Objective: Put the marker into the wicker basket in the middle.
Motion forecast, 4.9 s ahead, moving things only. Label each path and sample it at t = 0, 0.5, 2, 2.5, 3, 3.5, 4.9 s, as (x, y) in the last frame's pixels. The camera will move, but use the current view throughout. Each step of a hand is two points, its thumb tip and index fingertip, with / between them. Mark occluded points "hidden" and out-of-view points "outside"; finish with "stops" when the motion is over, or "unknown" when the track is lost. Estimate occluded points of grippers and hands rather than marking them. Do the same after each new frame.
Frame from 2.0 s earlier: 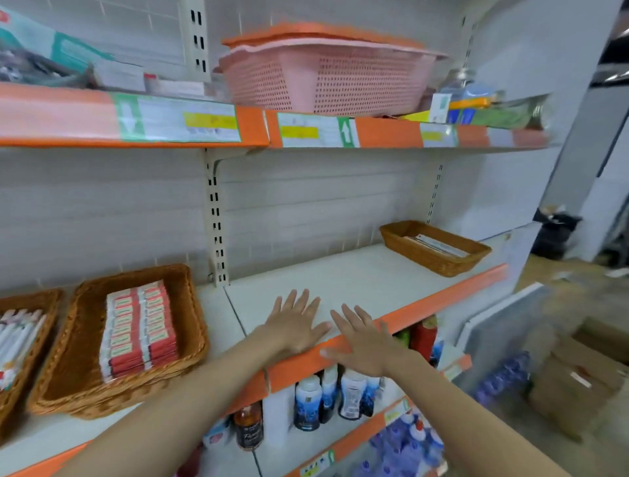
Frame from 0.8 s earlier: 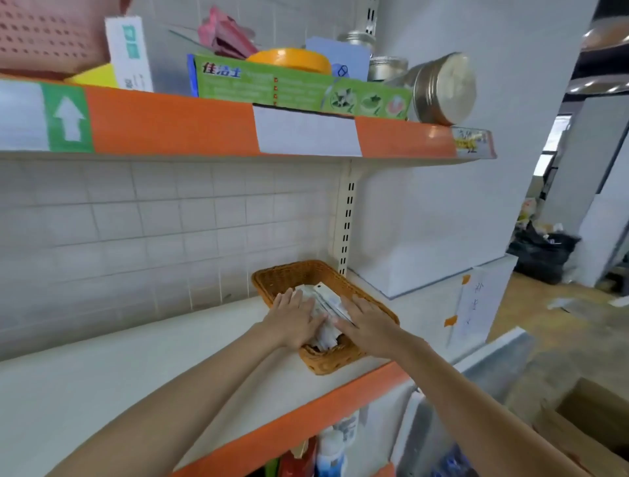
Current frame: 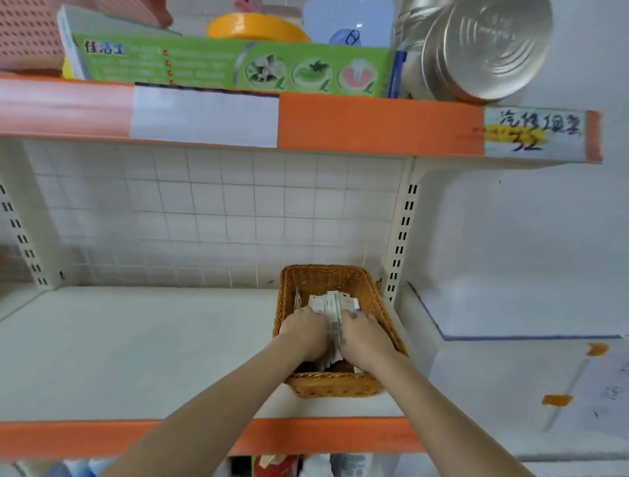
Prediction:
long white marker packet: hidden (330, 338) outside outside outside outside outside
long white marker packet: hidden (348, 332) outside outside outside outside outside
left hand: (327, 330)/(317, 319) (313, 324)/(316, 313) outside outside outside outside outside
right hand: (345, 337)/(345, 316) (341, 330)/(349, 334) outside/(10, 337) outside outside outside outside

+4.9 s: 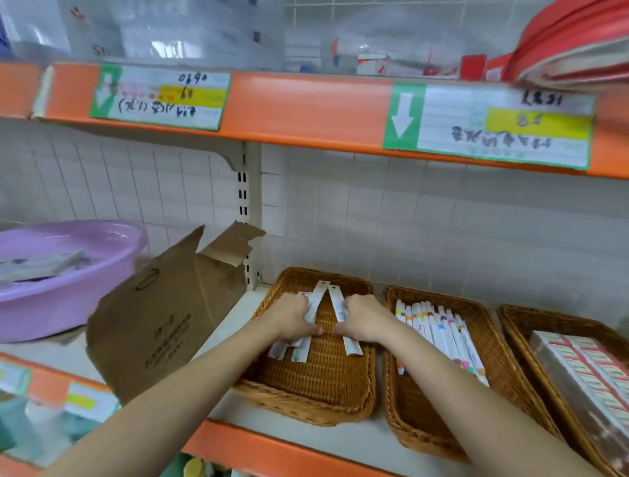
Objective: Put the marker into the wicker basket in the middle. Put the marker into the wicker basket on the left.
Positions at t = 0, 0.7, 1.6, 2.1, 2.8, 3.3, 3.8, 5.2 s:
long white marker packet: (309, 313) (305, 316) (306, 312) (302, 333) (323, 345) (323, 345) (323, 345) hidden
long white marker packet: (344, 319) (334, 327) (327, 328) (334, 336) stops
left hand: (326, 326)/(302, 320) (314, 320)/(301, 322) (308, 319)/(303, 320) (322, 319)/(325, 317) (340, 320)/(338, 326) (510, 435)/(461, 380) outside outside
right hand: (331, 329)/(346, 327) (327, 335)/(333, 339) (329, 329)/(330, 329) (356, 306)/(352, 314) (414, 332)/(405, 322) outside/(533, 397) outside outside

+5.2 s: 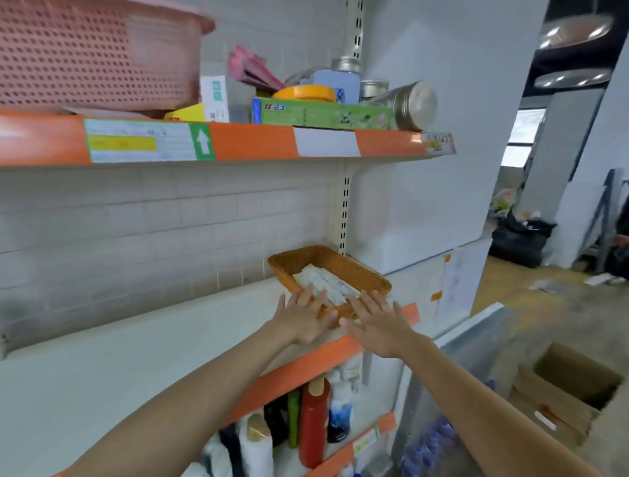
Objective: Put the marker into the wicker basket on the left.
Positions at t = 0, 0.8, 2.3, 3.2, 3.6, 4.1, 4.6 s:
long white marker packet: hidden hidden (229, 318) outside outside outside hidden
long white marker packet: hidden hidden (258, 304) outside outside outside outside
left hand: (336, 313)/(323, 289) (331, 282)/(313, 276) (229, 302)/(221, 299) outside outside outside unknown
right hand: (341, 319)/(350, 291) (336, 281)/(336, 281) (254, 303)/(246, 303) outside outside outside outside

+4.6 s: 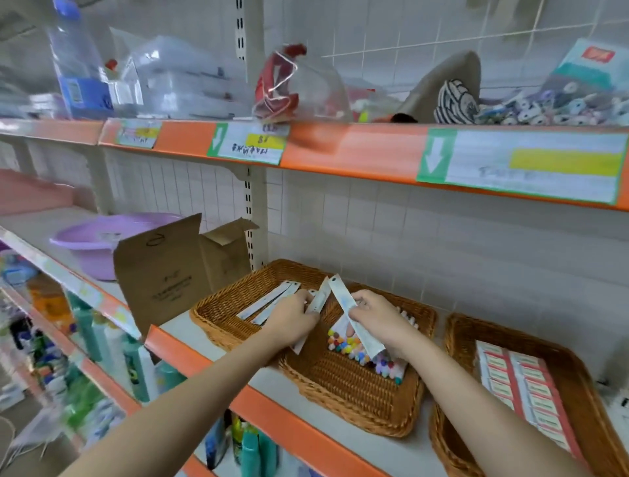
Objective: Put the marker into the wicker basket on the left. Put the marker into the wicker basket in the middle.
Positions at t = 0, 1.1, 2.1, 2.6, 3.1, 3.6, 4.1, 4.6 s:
long white marker packet: (312, 315) (277, 305) hidden hidden hidden hidden hidden hidden
long white marker packet: (356, 316) (293, 306) hidden hidden hidden hidden hidden hidden
left hand: (316, 310)/(316, 303) (280, 301)/(287, 290) (289, 329)/(293, 317) (383, 476)/(387, 405) outside outside unknown
right hand: (351, 312)/(343, 304) (288, 302)/(295, 304) (274, 345)/(306, 320) outside/(434, 433) outside outside unknown

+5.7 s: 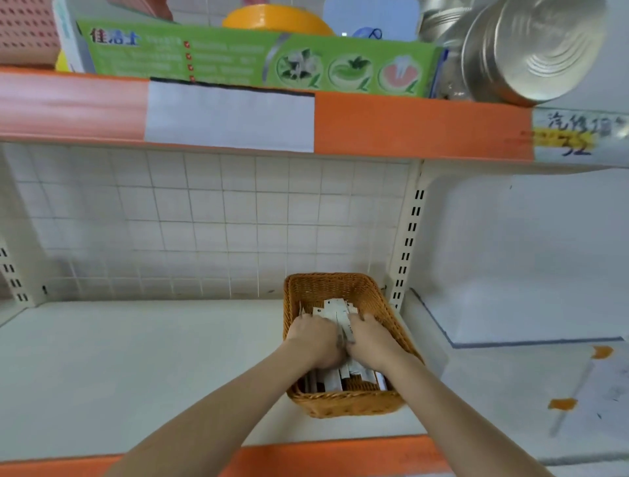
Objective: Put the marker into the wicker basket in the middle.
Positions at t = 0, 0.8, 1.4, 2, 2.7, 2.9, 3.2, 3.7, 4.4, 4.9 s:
long white marker packet: hidden (304, 312) (140, 360) outside outside outside outside outside outside outside
long white marker packet: hidden (344, 315) (211, 349) outside outside outside outside outside outside outside
left hand: (342, 345)/(325, 335) (313, 292)/(311, 310) (144, 348)/(152, 360) outside outside outside outside outside outside outside
right hand: (349, 341)/(348, 316) (340, 313)/(341, 311) (198, 348)/(199, 334) outside outside outside outside outside outside outside

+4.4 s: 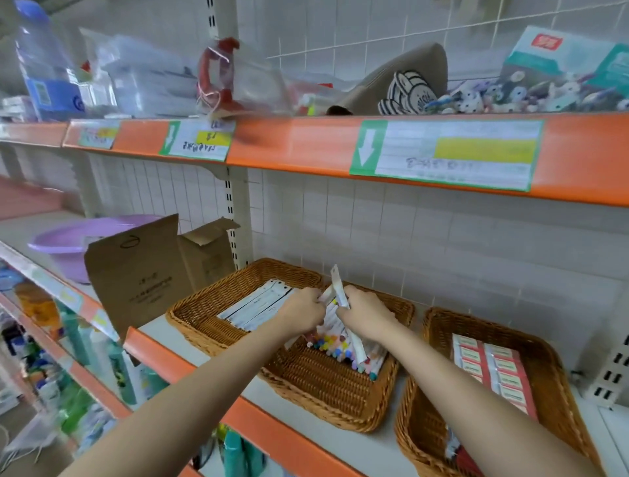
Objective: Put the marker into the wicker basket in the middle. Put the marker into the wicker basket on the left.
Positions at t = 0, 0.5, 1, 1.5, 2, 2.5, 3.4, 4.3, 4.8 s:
long white marker packet: (311, 315) (261, 284) (252, 291) (248, 299) hidden hidden hidden hidden hidden
long white marker packet: (348, 313) (292, 291) (269, 297) (267, 305) hidden hidden hidden hidden hidden
left hand: (317, 304)/(321, 315) (264, 277)/(264, 292) (249, 291)/(255, 286) (247, 293)/(252, 294) (248, 311)/(255, 302) (302, 360)/(311, 332) outside unknown
right hand: (339, 306)/(336, 299) (288, 284)/(288, 289) (264, 299)/(268, 305) (264, 300)/(262, 303) (267, 310)/(277, 302) (278, 379)/(314, 340) outside unknown

